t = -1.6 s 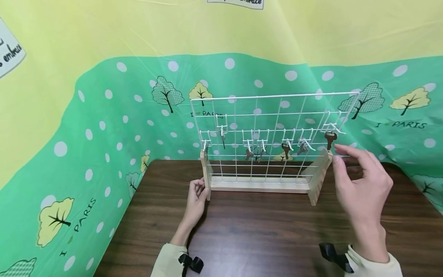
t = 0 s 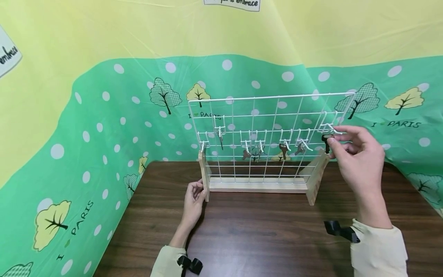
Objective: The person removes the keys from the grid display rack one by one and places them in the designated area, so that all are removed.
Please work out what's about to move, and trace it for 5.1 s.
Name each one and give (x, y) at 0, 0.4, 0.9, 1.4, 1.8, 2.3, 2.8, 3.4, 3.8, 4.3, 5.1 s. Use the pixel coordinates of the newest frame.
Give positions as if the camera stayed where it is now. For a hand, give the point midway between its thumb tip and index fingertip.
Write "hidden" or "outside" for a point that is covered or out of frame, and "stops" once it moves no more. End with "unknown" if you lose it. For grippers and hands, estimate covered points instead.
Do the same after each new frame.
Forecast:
silver metal key: (326, 142) (329, 143) (333, 143) (335, 145) (331, 153) (313, 165) (295, 176) (269, 183) (249, 191) (230, 198) (219, 206)
right hand: (340, 134) (340, 137) (345, 137) (351, 138) (346, 146) (326, 158) (307, 166) (279, 175) (258, 184) (239, 191) (227, 200)

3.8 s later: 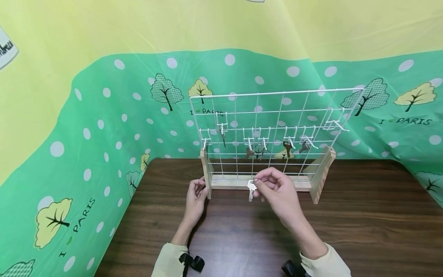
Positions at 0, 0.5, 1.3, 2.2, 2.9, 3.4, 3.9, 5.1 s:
silver metal key: (251, 189) (233, 196) (221, 204) (216, 213) (216, 217) (217, 217) (215, 220) (215, 223)
right hand: (261, 182) (241, 189) (229, 198) (223, 207) (223, 212) (223, 214) (224, 216) (221, 221)

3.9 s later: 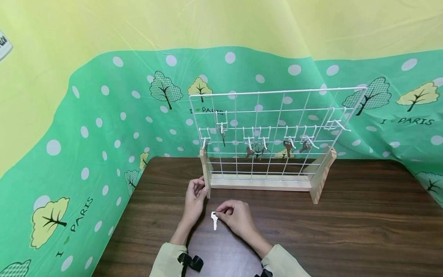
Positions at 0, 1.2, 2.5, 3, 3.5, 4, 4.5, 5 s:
right hand: (223, 215) (220, 220) (223, 208) (233, 193) (256, 176) (288, 161) (317, 153) (331, 150)

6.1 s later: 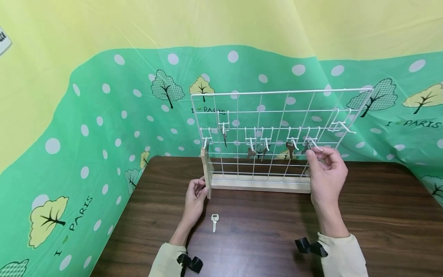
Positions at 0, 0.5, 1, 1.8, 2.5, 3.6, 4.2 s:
silver metal key: (307, 148) (307, 154) (311, 159) (311, 161) (315, 161) (320, 162) (306, 170)
right hand: (318, 150) (323, 150) (323, 147) (325, 151) (329, 154) (336, 155) (320, 160)

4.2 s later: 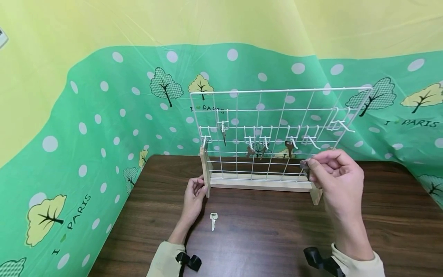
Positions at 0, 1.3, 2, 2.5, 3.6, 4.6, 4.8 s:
silver metal key: (305, 168) (261, 185) (248, 194) (238, 203) (231, 216) stops
right hand: (319, 159) (269, 178) (257, 187) (247, 197) (241, 213) stops

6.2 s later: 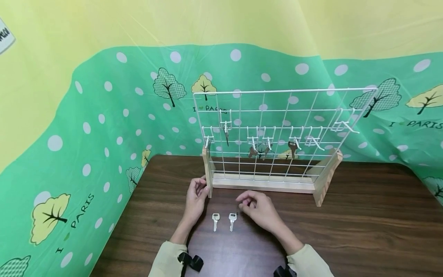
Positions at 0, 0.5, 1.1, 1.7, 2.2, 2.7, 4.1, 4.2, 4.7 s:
right hand: (246, 205) (261, 184) (278, 172) (299, 161) (301, 156) (299, 157) (301, 155) stops

